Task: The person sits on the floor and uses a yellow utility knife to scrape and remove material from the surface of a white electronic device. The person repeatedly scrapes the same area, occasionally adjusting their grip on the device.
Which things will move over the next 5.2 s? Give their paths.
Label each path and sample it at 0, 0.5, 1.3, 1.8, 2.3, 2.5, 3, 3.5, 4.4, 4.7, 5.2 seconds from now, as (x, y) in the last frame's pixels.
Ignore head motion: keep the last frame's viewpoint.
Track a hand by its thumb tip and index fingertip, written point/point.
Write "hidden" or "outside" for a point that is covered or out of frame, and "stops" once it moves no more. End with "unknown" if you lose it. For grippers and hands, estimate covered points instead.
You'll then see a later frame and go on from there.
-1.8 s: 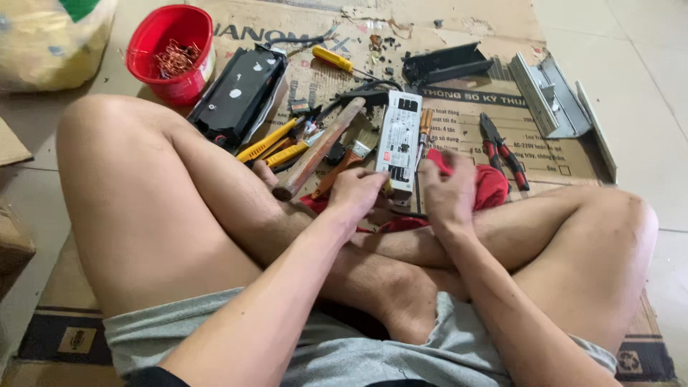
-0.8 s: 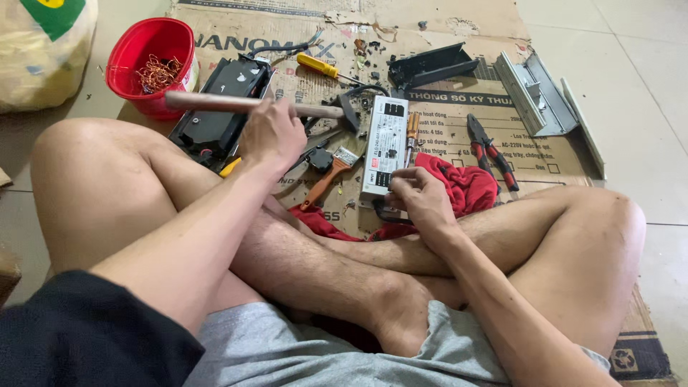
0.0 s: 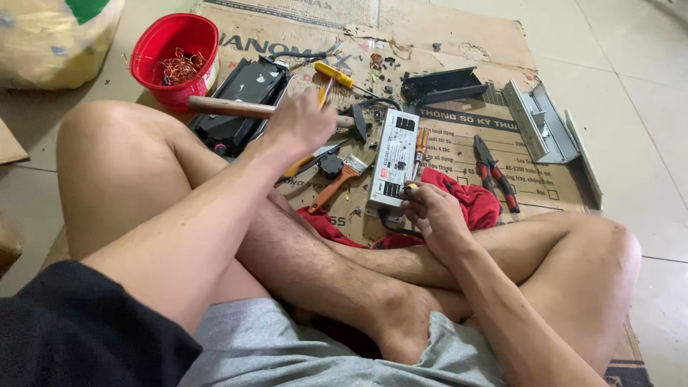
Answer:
large yellow utility knife with black end: (320, 105) (371, 229) (377, 243) (373, 247) (375, 245) (376, 246) (377, 247) (382, 251) (343, 219) (340, 211) (312, 169)
small black component with yellow tape: (410, 189) (409, 187) (412, 194) (411, 188) (411, 187) (411, 189) (405, 183) (405, 183) (435, 190) (417, 186) (399, 192)
left hand: (335, 118)/(322, 119) (391, 191)/(392, 200) (403, 197)/(405, 214) (402, 207)/(405, 222) (402, 203)/(404, 221) (401, 200)/(401, 219) (398, 199)/(405, 220) (406, 201)/(410, 223) (338, 172)/(351, 189) (344, 162)/(350, 180) (392, 202)/(384, 177)
right hand: (412, 191)/(408, 182) (412, 185)/(408, 181) (400, 187)/(395, 181) (415, 186)/(405, 178) (413, 186)/(406, 179) (414, 187)/(407, 181) (409, 183)/(402, 178) (410, 182)/(403, 177) (438, 189)/(434, 185) (420, 186)/(418, 180) (397, 193)/(392, 181)

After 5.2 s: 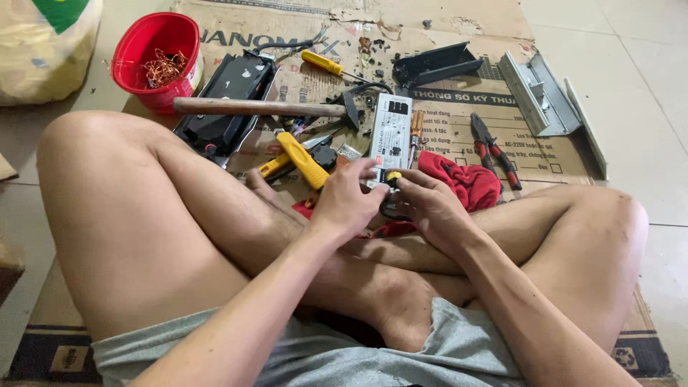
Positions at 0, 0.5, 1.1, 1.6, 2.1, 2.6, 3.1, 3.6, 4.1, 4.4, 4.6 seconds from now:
small black component with yellow tape: (393, 178) (379, 180) (383, 187) (381, 197) (385, 195) (389, 188) (380, 189) (382, 185) (377, 183) (383, 189) (384, 189)
left hand: (386, 190)/(377, 165) (381, 183)/(375, 182) (383, 192)/(385, 188) (379, 204)/(378, 204) (382, 192)/(383, 193) (379, 185)/(381, 185) (380, 191)/(378, 187) (377, 185)/(376, 186) (380, 185)/(378, 182) (383, 194)/(385, 186) (383, 193)/(385, 187)
right hand: (392, 181)/(386, 168) (392, 175)/(397, 171) (384, 181)/(385, 191) (377, 200)/(379, 208) (388, 191)/(388, 207) (393, 187)/(393, 191) (382, 184)/(384, 194) (390, 180)/(385, 198) (379, 180)/(380, 198) (387, 187)/(388, 204) (391, 185)/(389, 199)

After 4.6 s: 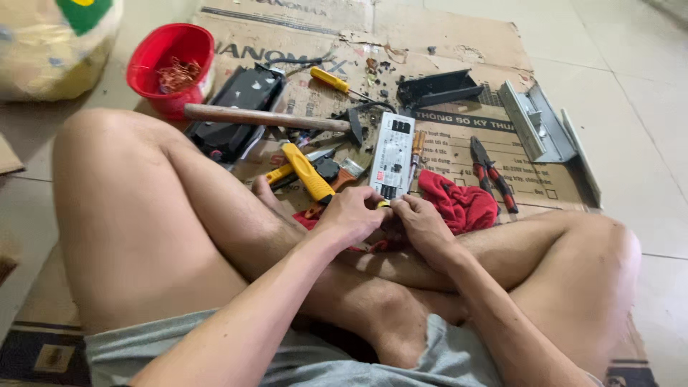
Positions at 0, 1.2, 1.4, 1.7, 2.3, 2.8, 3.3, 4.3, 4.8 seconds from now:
small black component with yellow tape: (385, 204) (386, 205) (386, 202) (387, 203) (386, 195) (385, 202) (386, 206) (386, 197) (403, 195)
left hand: (384, 208)/(386, 202) (386, 204)/(388, 200) (385, 203)/(386, 198) (385, 207)/(388, 200) (386, 203)/(381, 193) (382, 205)/(384, 198) (385, 211)/(386, 208) (383, 202)/(381, 196) (320, 157)/(283, 150)
right hand: (392, 201)/(389, 215) (384, 196)/(383, 218) (391, 200)/(386, 217) (388, 204)/(389, 223) (396, 195)/(387, 199) (391, 198)/(388, 201) (387, 210)/(385, 219) (384, 194)/(382, 194) (406, 184)/(402, 194)

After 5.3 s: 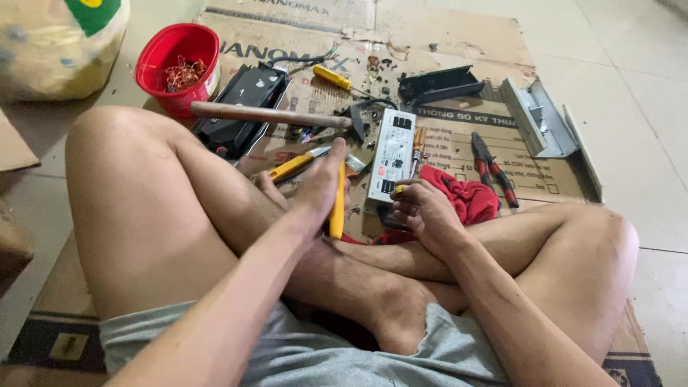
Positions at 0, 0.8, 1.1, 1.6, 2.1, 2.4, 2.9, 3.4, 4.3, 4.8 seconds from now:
large yellow utility knife with black end: (338, 193) (356, 247) (356, 245) (356, 247) (356, 245) (344, 231) (354, 241) stops
left hand: (345, 142)/(350, 169) (387, 195)/(386, 216) (387, 205)/(388, 220) (390, 204)/(390, 222) (393, 203)/(390, 220) (367, 179)/(370, 197) (392, 200)/(387, 217) stops

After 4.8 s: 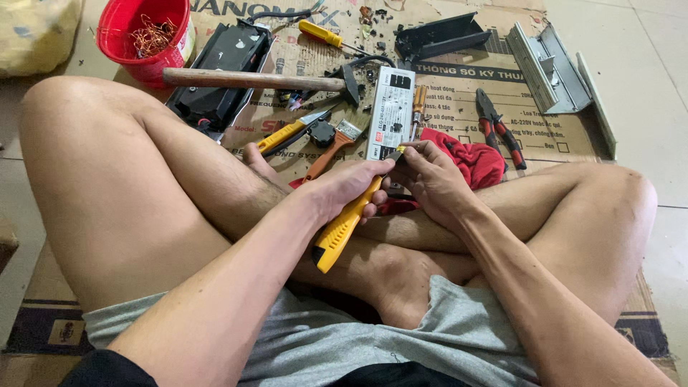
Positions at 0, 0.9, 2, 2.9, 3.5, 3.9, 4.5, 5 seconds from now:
large yellow utility knife with black end: (351, 212) (354, 214) (347, 187) (307, 134) stops
small black component with yellow tape: (401, 151) (401, 152) (403, 152) (379, 163) (381, 175) (380, 172) (385, 154) (386, 160)
left hand: (393, 163)/(389, 183) (395, 162)/(389, 185) (349, 126)/(357, 150) (380, 174)/(378, 164) (367, 176)/(372, 177) (378, 177)/(380, 175) (378, 160)/(379, 151) (378, 164)/(381, 155)
right hand: (404, 146)/(400, 143) (405, 148)/(403, 145) (408, 148)/(404, 143) (386, 163)/(389, 159) (383, 176)/(383, 175) (388, 172)/(389, 174) (412, 156)/(405, 159) (394, 154)/(392, 160)

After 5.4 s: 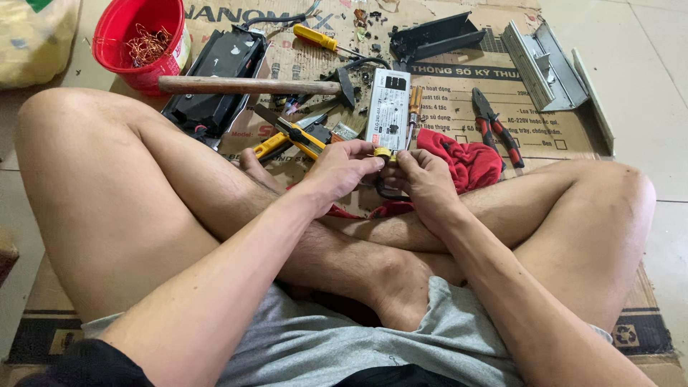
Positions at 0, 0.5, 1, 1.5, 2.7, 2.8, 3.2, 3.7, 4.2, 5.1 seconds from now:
left hand: (381, 162)/(380, 149) (385, 163)/(386, 154) (365, 160)/(379, 154) (384, 169)/(377, 165) (374, 163)/(375, 149) (376, 163)/(374, 147) (382, 161)/(373, 158) (378, 163)/(372, 159) (374, 161)/(373, 163) (372, 162)/(373, 171)
right hand: (397, 152)/(394, 158) (384, 149)/(382, 160) (398, 150)/(389, 164) (389, 154)/(384, 165) (381, 156)/(377, 154) (385, 160)/(379, 151) (385, 162)/(376, 150) (388, 155)/(383, 149) (386, 156)/(381, 156) (383, 157)/(381, 161)

